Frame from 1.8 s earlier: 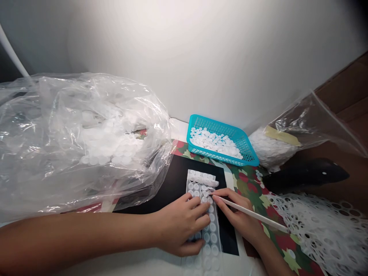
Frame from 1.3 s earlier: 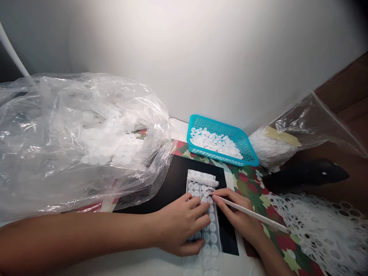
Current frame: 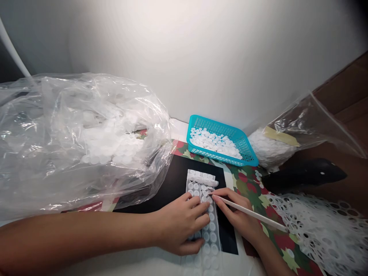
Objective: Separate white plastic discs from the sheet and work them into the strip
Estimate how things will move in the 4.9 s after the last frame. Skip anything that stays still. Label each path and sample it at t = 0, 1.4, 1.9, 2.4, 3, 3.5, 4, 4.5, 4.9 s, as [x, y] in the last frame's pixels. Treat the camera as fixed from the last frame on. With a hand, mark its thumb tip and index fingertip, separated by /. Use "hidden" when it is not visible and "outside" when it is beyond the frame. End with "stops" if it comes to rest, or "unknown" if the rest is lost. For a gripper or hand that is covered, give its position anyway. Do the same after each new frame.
long thin white stick tool: [249, 212] [249, 212] [252, 226] [246, 232] [242, 230] [248, 214] [246, 220] [244, 228] [272, 213]
right hand: [216, 198]/[214, 198] [217, 197]/[213, 198] [217, 203]/[212, 203] [219, 199]/[210, 197] [222, 197]/[213, 192] [217, 197]/[212, 198] [216, 201]/[211, 199] [220, 197]/[211, 193] [243, 185]/[240, 179]

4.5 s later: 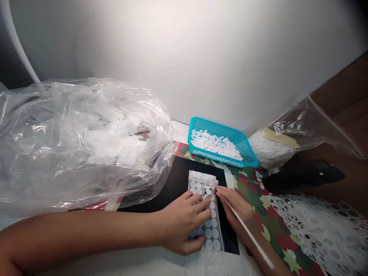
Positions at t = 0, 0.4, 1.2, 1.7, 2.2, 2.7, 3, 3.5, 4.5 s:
long thin white stick tool: [244, 227] [272, 213] [246, 221] [247, 225] [247, 230] [241, 233] [248, 221] [253, 218] [256, 224]
right hand: [221, 197]/[213, 193] [243, 186]/[240, 179] [215, 201]/[210, 197] [216, 207]/[210, 206] [216, 210]/[209, 209] [217, 205]/[206, 198] [217, 201]/[210, 196] [221, 204]/[215, 205] [222, 207]/[217, 207]

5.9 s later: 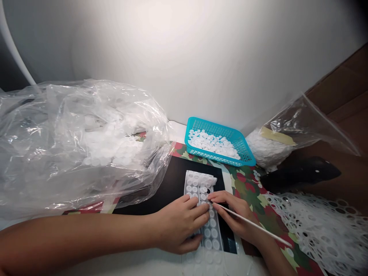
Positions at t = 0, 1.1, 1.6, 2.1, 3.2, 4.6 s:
long thin white stick tool: [250, 222] [247, 221] [248, 223] [250, 223] [248, 225] [236, 224]
left hand: [202, 239]/[210, 216] [202, 239]/[209, 216] [202, 239]/[210, 217] [203, 239]/[211, 217] [202, 240]/[210, 216] [204, 252]/[210, 228]
right hand: [218, 205]/[213, 205] [216, 205]/[211, 207] [217, 209]/[212, 210] [219, 208]/[214, 210] [219, 200]/[213, 199] [204, 206]/[198, 206]

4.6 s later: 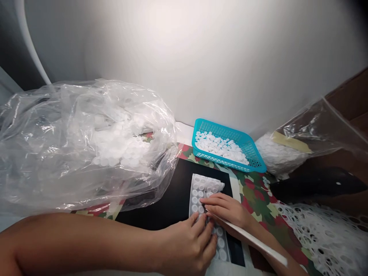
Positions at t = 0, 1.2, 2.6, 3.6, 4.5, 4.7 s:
long thin white stick tool: [246, 235] [240, 229] [274, 189] [250, 202] [280, 209] [291, 195]
small white plastic disc: hidden hidden hidden [210, 195] [227, 176] [249, 159]
right hand: [211, 212]/[205, 212] [205, 211]/[200, 209] [252, 166]/[250, 163] [220, 197]/[218, 200] [238, 183]/[234, 185] [257, 168]/[256, 169]

